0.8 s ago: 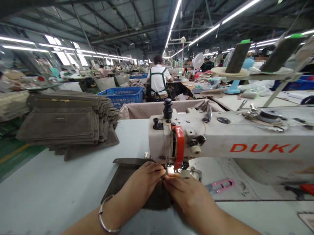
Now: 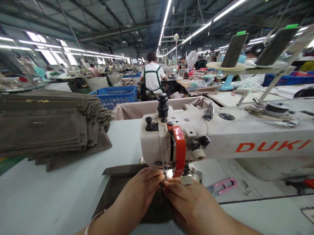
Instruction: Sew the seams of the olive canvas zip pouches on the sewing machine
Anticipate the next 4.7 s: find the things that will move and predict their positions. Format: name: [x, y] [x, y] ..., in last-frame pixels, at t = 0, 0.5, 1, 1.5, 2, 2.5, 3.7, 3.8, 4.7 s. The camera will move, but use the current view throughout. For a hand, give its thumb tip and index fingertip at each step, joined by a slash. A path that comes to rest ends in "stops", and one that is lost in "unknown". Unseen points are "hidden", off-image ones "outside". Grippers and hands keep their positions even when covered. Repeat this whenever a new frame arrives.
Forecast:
olive canvas zip pouch: [132, 198] [132, 193] [133, 192] [132, 191] [131, 192] [131, 186] [132, 179] [132, 179] [132, 182]
left hand: [156, 184]/[169, 180] [157, 183]/[168, 180] [157, 184]/[168, 180] [153, 215]/[168, 197] [152, 203]/[171, 192] [157, 200]/[171, 191] [156, 189]/[165, 192] [156, 189]/[165, 192] [159, 190]/[165, 192]
right hand: [170, 200]/[162, 193] [171, 196]/[161, 189] [170, 201]/[159, 192] [195, 183]/[189, 176] [175, 223]/[165, 220] [173, 217]/[164, 215] [179, 191]/[170, 192] [179, 191]/[169, 191] [182, 190]/[171, 192]

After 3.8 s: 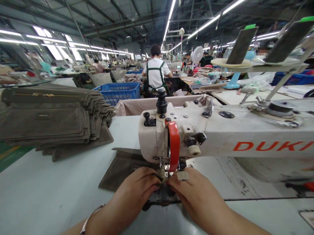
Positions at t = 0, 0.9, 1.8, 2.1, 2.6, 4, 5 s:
left hand: [154, 183]/[162, 187] [157, 184]/[163, 187] [153, 184]/[163, 187] [155, 191]/[164, 192] [159, 195]/[167, 195] [154, 185]/[162, 187] [158, 199]/[170, 193]
right hand: [176, 186]/[166, 185] [179, 185]/[168, 187] [176, 182]/[168, 186] [184, 182]/[175, 186] [177, 209]/[166, 205] [170, 198]/[163, 195] [171, 204]/[163, 203]

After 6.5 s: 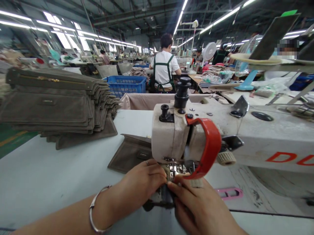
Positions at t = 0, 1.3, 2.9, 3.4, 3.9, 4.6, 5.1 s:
olive canvas zip pouch: [138, 159] [132, 160] hidden hidden [149, 196] [148, 195] [148, 193]

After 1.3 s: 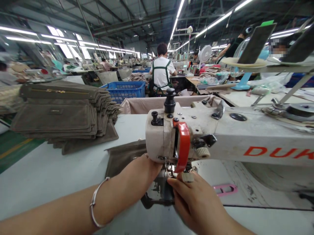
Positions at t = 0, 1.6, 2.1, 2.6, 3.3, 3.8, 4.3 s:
olive canvas zip pouch: [132, 161] hidden hidden [149, 195] [148, 193] [148, 192] [147, 199]

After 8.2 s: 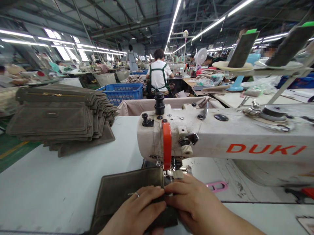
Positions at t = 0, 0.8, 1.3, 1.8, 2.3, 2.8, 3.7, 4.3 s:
olive canvas zip pouch: [130, 199] [130, 188] [133, 186] [133, 174] [134, 157] [134, 162] [134, 159] [134, 159]
left hand: [164, 226]/[165, 207] [162, 208]/[164, 195] [158, 206]/[164, 193] [160, 192]/[166, 182] [154, 179]/[159, 174] [158, 178]/[163, 181] [157, 173]/[161, 176] [159, 173]/[162, 174]
right hand: [176, 205]/[165, 209] [176, 192]/[162, 186] [176, 194]/[166, 195] [178, 193]/[166, 188] [179, 183]/[171, 181] [172, 185]/[164, 184] [171, 176]/[161, 174] [170, 175]/[162, 174]

